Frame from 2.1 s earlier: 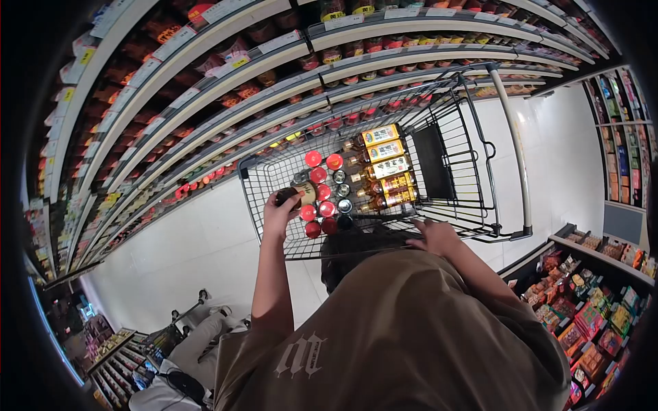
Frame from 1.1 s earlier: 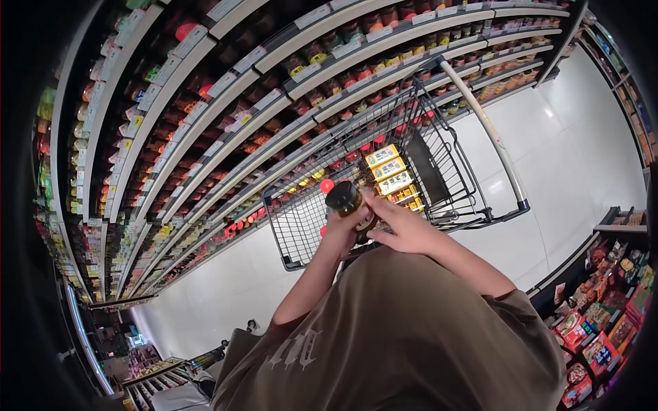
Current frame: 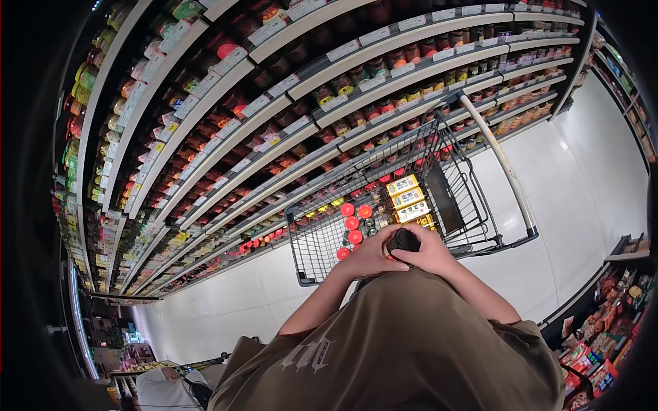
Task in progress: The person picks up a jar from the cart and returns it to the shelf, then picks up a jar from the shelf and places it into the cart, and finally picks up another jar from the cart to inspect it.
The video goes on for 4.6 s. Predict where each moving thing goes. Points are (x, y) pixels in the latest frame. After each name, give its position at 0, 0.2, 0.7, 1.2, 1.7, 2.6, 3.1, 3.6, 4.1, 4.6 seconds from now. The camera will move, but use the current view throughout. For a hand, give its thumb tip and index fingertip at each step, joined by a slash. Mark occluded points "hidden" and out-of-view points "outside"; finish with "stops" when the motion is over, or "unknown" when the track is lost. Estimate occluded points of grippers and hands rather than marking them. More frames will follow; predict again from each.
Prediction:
dark-lidded sauce jar with cream label: (402, 244) (399, 243) (394, 242) (385, 245) (370, 245) (310, 100) (281, 64) (292, 62) stops
wire shopping cart: (405, 200) (405, 200) (405, 200) (405, 200) (405, 200) (402, 211) (397, 213) (401, 210) stops
left hand: (405, 268)/(404, 230) (394, 265)/(396, 229) (392, 264)/(391, 241) (386, 264)/(382, 244) (370, 261)/(368, 246) (333, 281)/(323, 283) (329, 276)/(322, 280) (331, 276)/(325, 279) stops
right hand: (395, 255)/(400, 234) (397, 252)/(402, 235) (397, 245)/(400, 226) (396, 245)/(397, 236) (378, 236)/(381, 240) (315, 100)/(324, 88) (285, 77)/(283, 47) (281, 64)/(304, 51) (335, 79)/(339, 66) (493, 182)/(506, 162)

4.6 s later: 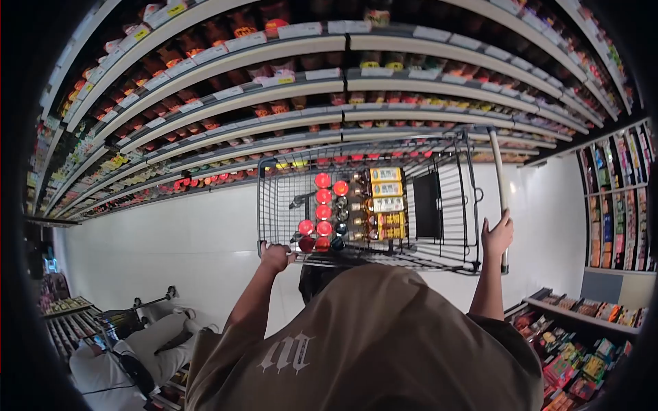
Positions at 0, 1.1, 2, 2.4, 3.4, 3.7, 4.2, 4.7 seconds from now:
red-lidded sauce jar with pale label: (305, 228) (305, 228) (305, 228) (305, 228) (305, 228) (305, 228) (314, 228) (317, 206)
left hand: (296, 257)/(288, 253) (306, 259)/(303, 260) (310, 256)/(306, 259) (309, 256)/(304, 261) (307, 246)/(297, 247) (313, 241)/(298, 230) (318, 237)/(312, 221) (324, 206)/(317, 206)
right hand: (490, 219)/(508, 209) (507, 214)/(510, 221) stops

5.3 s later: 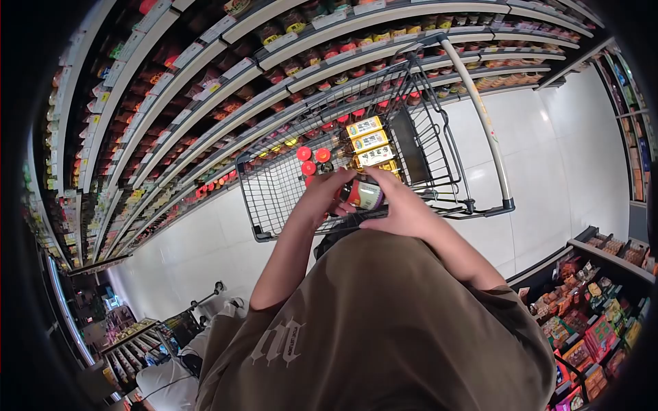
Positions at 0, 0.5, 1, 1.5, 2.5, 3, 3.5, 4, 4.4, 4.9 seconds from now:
red-lidded sauce jar with pale label: (361, 194) (403, 184) (385, 192) (387, 191) (396, 194) (377, 195) (325, 188) (309, 187) (352, 205) (386, 220)
left hand: (349, 170)/(352, 183) (377, 192)/(382, 174) (372, 175)/(403, 178) (368, 173)/(398, 172) (407, 213)/(402, 179) (390, 205)/(390, 183) (317, 171)/(343, 171) (313, 211)/(309, 168) (357, 232)/(345, 177) (399, 243)/(376, 194)
right hand: (366, 219)/(369, 170) (411, 201)/(400, 181) (431, 196)/(409, 206) (443, 189)/(431, 220) (428, 194)/(414, 197) (410, 185)/(392, 185) (367, 177)/(349, 178) (314, 186)/(319, 175) (348, 214)/(356, 194) (380, 220)/(381, 216)

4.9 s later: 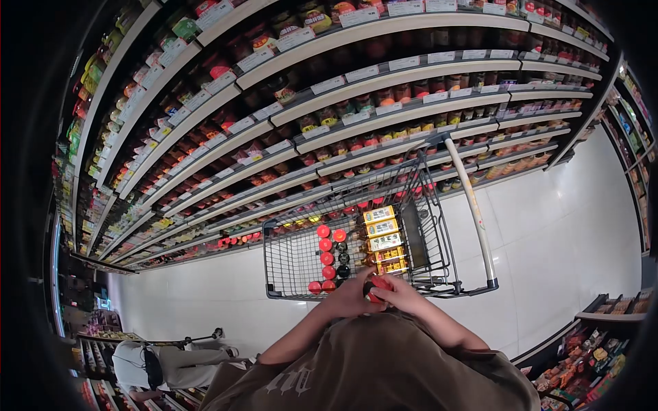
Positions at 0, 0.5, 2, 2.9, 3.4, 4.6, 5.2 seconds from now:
red-lidded sauce jar with pale label: (377, 291) (384, 275) (330, 270) (313, 272) (321, 271) (388, 272) (416, 268)
left hand: (384, 309)/(373, 270) (334, 240)/(359, 250) (326, 276)/(336, 264) (309, 281)/(314, 251) (315, 285)/(320, 261) (385, 291)/(395, 258) (413, 287)/(415, 245)
right hand: (373, 290)/(375, 288) (404, 254)/(396, 274) (333, 258)/(336, 270) (331, 294)/(309, 261) (341, 280)/(318, 235) (402, 264)/(404, 269) (414, 260)/(423, 268)

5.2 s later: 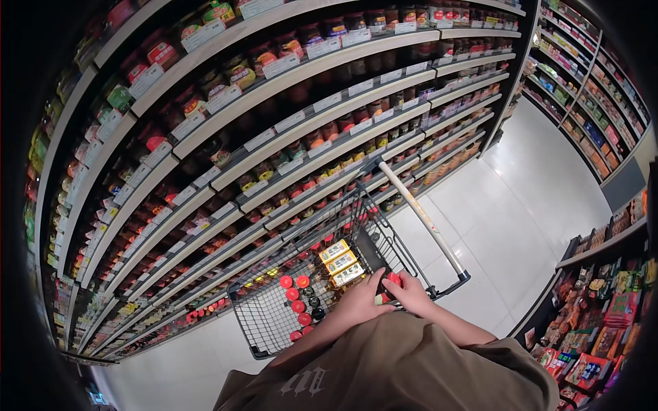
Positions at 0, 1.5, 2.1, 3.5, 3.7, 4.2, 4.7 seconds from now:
red-lidded sauce jar with pale label: (389, 289) (373, 294) (369, 282) (354, 294) (356, 294) (379, 288) (372, 297)
left hand: (393, 307)/(381, 269) (390, 300)/(361, 277) (385, 281)/(374, 278) (360, 282)/(357, 283) (364, 286)/(356, 286) (395, 295)/(373, 278) (383, 304)/(360, 288)
right hand: (385, 282)/(395, 286) (377, 284)/(371, 287) (375, 271)/(374, 281) (385, 277)/(389, 278) (383, 277)/(386, 277) (381, 281)/(379, 280) (371, 300)/(369, 293)

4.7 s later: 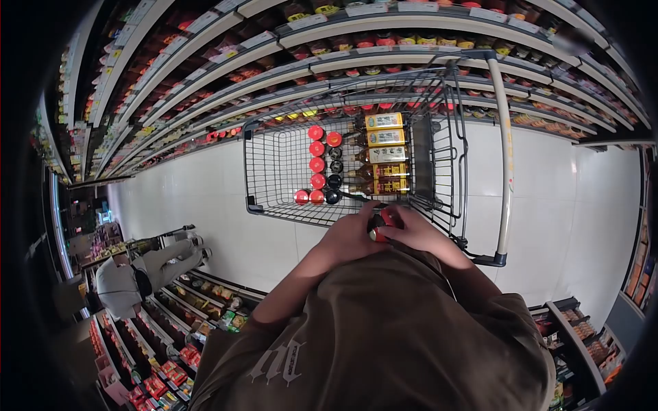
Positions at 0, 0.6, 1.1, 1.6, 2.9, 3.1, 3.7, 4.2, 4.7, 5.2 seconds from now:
red-lidded sauce jar with pale label: (383, 224) (348, 210) (359, 16) outside outside outside stops
left hand: (387, 248)/(376, 206) (321, 202)/(318, 166) unknown
right hand: (379, 230)/(385, 215) (355, 204)/(357, 198) outside/(366, 5) outside outside outside (421, 174)/(426, 171) (407, 225)/(420, 220) (395, 270)/(375, 268) (427, 281)/(401, 268)

